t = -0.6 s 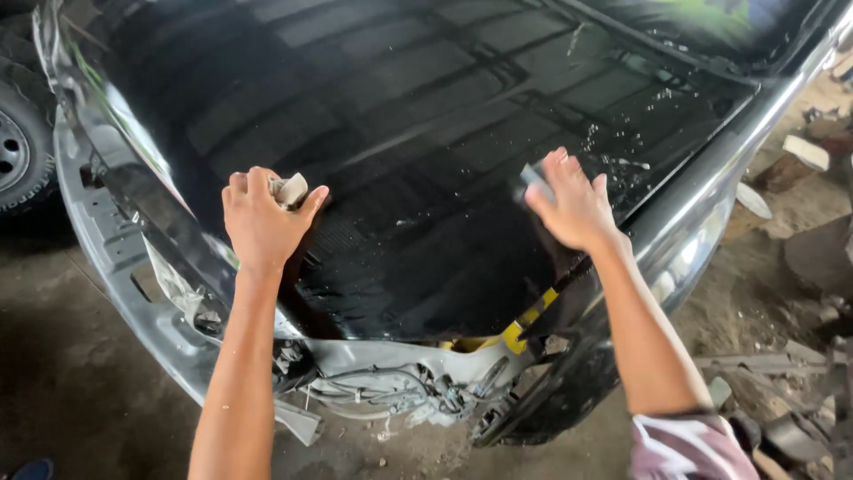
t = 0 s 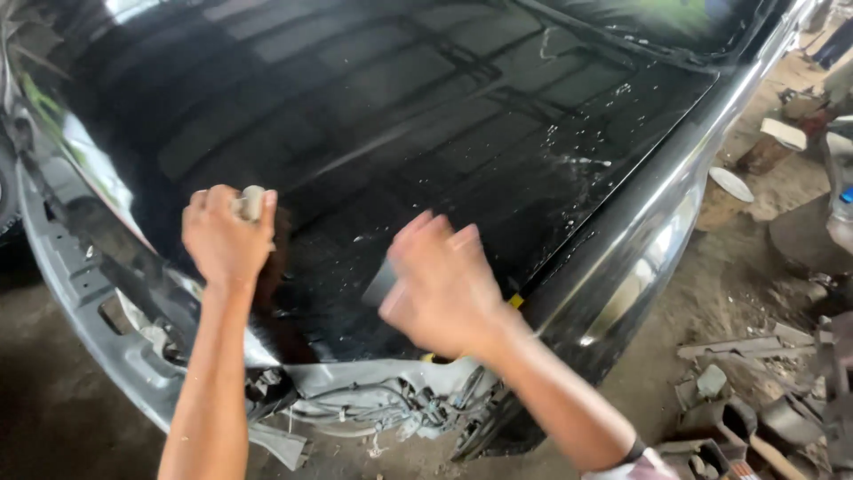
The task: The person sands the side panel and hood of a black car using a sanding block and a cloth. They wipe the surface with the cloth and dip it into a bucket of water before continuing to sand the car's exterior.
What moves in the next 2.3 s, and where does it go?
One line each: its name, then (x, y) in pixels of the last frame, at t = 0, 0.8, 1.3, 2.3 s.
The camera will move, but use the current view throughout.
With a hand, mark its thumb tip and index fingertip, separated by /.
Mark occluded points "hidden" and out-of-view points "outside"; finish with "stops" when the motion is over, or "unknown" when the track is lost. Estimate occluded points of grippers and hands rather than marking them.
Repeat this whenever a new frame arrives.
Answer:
crumpled beige cloth: (251, 203) (349, 231) (348, 274) (378, 276)
gray sanding block: (385, 283) (378, 298) (373, 307) (450, 256)
left hand: (283, 198)/(249, 203) (370, 230)/(339, 220) (356, 273)/(340, 264) (382, 281)/(373, 266)
right hand: (414, 291)/(423, 243) (447, 243)/(463, 202) (388, 287)/(407, 225) (469, 259)/(474, 219)

